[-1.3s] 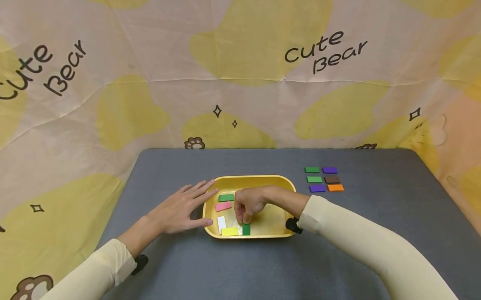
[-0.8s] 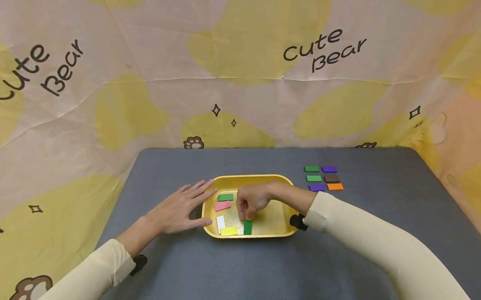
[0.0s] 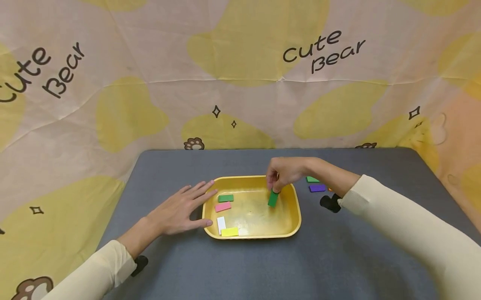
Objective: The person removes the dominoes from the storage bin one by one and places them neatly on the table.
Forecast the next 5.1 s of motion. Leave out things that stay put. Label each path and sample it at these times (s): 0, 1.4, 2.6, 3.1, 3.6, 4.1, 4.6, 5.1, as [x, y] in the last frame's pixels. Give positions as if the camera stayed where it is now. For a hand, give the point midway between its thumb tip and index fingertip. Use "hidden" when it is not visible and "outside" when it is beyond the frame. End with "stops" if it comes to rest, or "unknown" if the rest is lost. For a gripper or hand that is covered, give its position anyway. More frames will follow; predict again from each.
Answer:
dark green domino: [273, 199] [321, 195] stops
right hand: [272, 192] [323, 190] [323, 196] [324, 196] [324, 198] [323, 197] [320, 189] [284, 177]

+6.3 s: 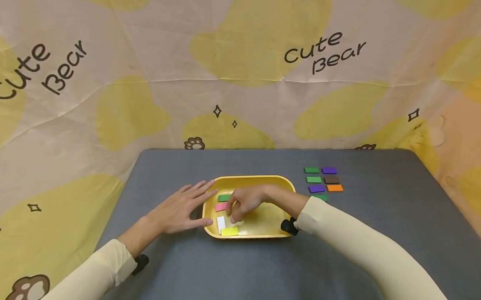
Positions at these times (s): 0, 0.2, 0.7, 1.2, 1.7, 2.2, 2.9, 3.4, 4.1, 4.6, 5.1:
yellow domino: [230, 232] [230, 232] [230, 232] [228, 233] [226, 233] [225, 234] [224, 234] [234, 229] [263, 211] [285, 199] [313, 195]
right hand: [228, 221] [227, 224] [225, 230] [225, 233] [225, 236] [220, 236] [225, 235] [236, 228] [263, 210] [284, 200] [313, 198]

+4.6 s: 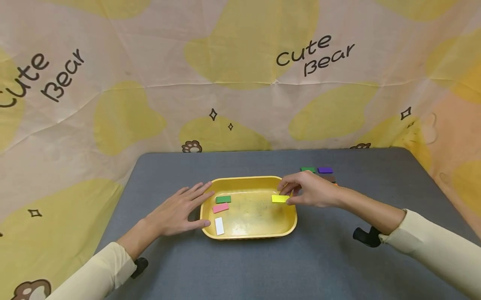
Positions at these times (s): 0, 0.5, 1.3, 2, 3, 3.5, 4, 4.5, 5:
yellow domino: [280, 198] [308, 194] [332, 197] stops
right hand: [280, 200] [308, 197] [332, 197] [335, 199] [334, 191] [296, 174] [256, 178] [238, 191] [229, 194]

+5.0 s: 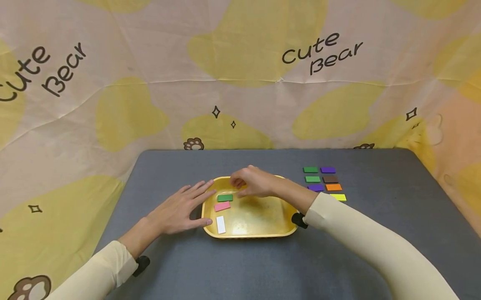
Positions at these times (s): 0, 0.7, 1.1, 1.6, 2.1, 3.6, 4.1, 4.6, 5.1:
green domino: [225, 197] [225, 197] [224, 198] [225, 198] [223, 198] [270, 192] [305, 193] [320, 203] [323, 208]
right hand: [231, 193] [227, 196] [227, 198] [226, 197] [222, 196] [273, 190] [309, 192] [325, 202] [327, 207]

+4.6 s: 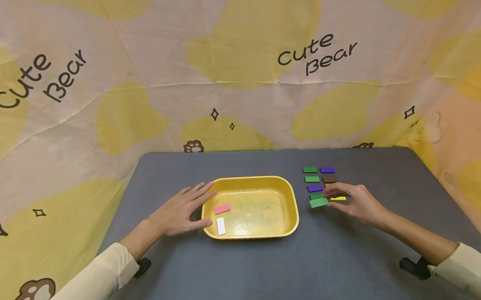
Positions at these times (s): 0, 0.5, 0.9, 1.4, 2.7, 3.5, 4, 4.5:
right hand: [323, 202] [326, 206] [324, 208] [323, 208] [277, 183] [233, 192] [224, 200] [221, 204]

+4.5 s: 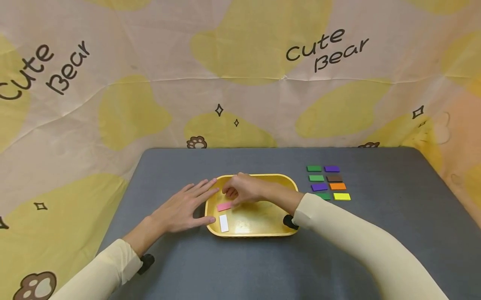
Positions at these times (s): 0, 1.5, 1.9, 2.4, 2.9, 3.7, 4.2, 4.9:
pink domino: [225, 206] [226, 204] [231, 198] [244, 200] [270, 197] [319, 198] [341, 204] [346, 209]
right hand: [225, 202] [225, 200] [231, 195] [245, 198] [270, 196] [321, 198] [346, 204] [349, 208]

